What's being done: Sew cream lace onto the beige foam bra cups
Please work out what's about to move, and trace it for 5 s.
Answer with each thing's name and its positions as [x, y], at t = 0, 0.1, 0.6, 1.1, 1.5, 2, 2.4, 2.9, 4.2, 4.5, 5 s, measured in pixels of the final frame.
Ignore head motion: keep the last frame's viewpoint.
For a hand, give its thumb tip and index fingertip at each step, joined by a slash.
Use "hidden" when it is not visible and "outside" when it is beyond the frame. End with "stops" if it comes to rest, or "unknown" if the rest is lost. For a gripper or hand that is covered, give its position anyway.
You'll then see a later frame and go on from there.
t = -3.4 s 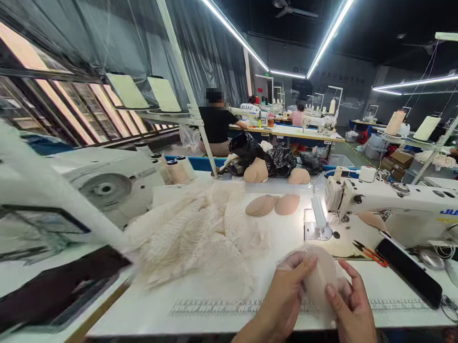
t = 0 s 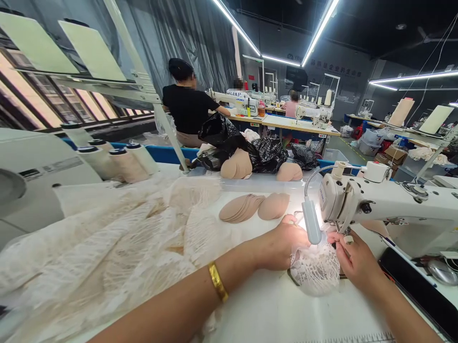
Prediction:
beige foam bra cup with cream lace: [316, 264] [316, 264] [317, 267] [313, 269] [304, 282] [292, 287] [288, 292] [294, 291] [296, 287] [295, 288] [299, 296]
orange thread snips: [382, 275] [382, 275] [382, 275] [382, 275] [382, 275] [368, 265] [327, 287] [317, 284] [314, 279] [314, 280] [312, 276]
left hand: [303, 257]/[301, 260] [302, 258]/[301, 261] [288, 263]/[296, 265] [303, 262]/[286, 273] [293, 269]/[294, 272] [303, 269]/[296, 272] [305, 270]/[295, 277] [306, 270]/[294, 277] [303, 269]/[292, 277] [304, 270]/[294, 279] [305, 275]/[297, 285]
right hand: [341, 246]/[329, 244] [342, 246]/[330, 243] [337, 254]/[326, 250] [325, 271]/[321, 279] [312, 330]/[301, 332] [366, 263]/[356, 267] [309, 277]/[316, 294] [314, 286]/[312, 273] [316, 281]/[313, 270] [316, 282]/[313, 269] [322, 280]/[313, 269]

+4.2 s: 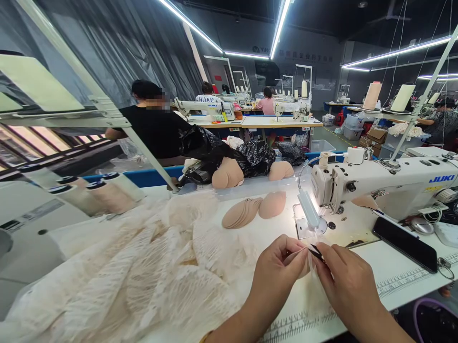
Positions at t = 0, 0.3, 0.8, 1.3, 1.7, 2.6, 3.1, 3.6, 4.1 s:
beige foam bra cup with cream lace: [304, 265] [304, 265] [308, 270] [309, 274] [305, 264] [309, 268] [304, 264] [303, 265] [310, 272]
orange thread snips: [317, 252] [317, 253] [315, 251] [313, 253] [330, 253] [339, 248] [352, 243] [355, 246] [359, 251]
left hand: [307, 249]/[300, 259] [308, 250]/[302, 259] [310, 254]/[305, 263] [310, 257]/[306, 266] [306, 248]/[297, 259] [319, 262]/[316, 266] [314, 250]/[308, 259] [311, 248]/[307, 257] [319, 260]/[312, 271]
right hand: [320, 256]/[316, 248] [320, 256]/[316, 248] [325, 253]/[316, 247] [325, 256]/[316, 252] [324, 253]/[332, 262] [321, 254]/[333, 262] [342, 240]/[343, 239] [333, 252]/[330, 254] [324, 243]/[330, 257]

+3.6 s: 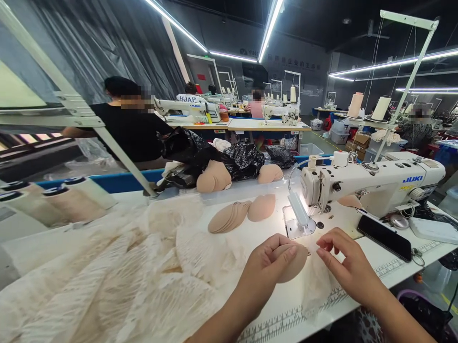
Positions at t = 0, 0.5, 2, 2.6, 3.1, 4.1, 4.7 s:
beige foam bra cup with cream lace: [293, 263] [299, 270] [299, 306] [304, 312] [303, 305] [302, 293] [296, 287]
left hand: [301, 246]/[297, 256] [308, 256]/[302, 268] [313, 260]/[315, 273] [315, 265]/[316, 281] unknown
right hand: [321, 249]/[319, 252] [313, 241]/[319, 254] [322, 285]/[326, 291] [325, 294]/[328, 299] [318, 267]/[319, 268] [314, 260]/[315, 266] [335, 308]/[329, 317]

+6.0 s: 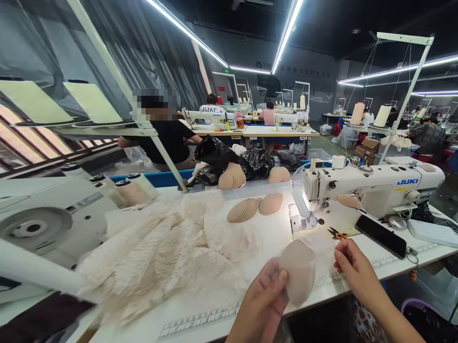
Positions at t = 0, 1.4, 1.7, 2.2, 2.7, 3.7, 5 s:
beige foam bra cup with cream lace: [298, 272] [317, 262] [317, 263] [305, 263] [303, 249] [311, 245] [307, 240]
left hand: [289, 268]/[294, 263] [307, 250]/[313, 257] [312, 246]/[317, 247] unknown
right hand: [332, 256]/[331, 260] [329, 260]/[330, 236] [325, 263]/[330, 236] [318, 244]/[310, 244] [318, 249]/[312, 247] [317, 232]/[311, 237] [321, 234]/[315, 240]

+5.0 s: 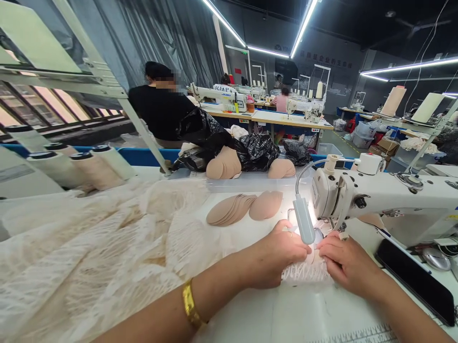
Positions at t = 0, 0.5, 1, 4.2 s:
beige foam bra cup with cream lace: [309, 262] [310, 250] [309, 254] [317, 252]
right hand: [329, 257]/[320, 264] [333, 240]/[325, 238] [328, 250]/[318, 245] [329, 245]/[325, 244]

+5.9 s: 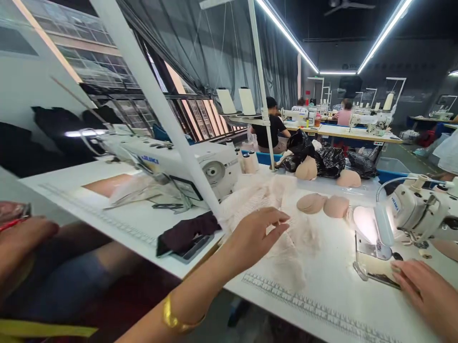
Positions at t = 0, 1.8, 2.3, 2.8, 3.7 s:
cream lace piece: [290, 243] [338, 275] [342, 287] [359, 294] [369, 267]
beige foam bra cup: [310, 203] [312, 201] [338, 254] [356, 269] [368, 256]
left hand: [288, 225]/[292, 219] [321, 199]/[316, 197] [331, 240]/[327, 242] [354, 270]/[349, 261] [354, 253]/[350, 262]
right hand: [396, 274]/[391, 271] [359, 255]/[356, 268] [371, 251]/[356, 259] [378, 267]/[371, 270] [388, 267]/[370, 268]

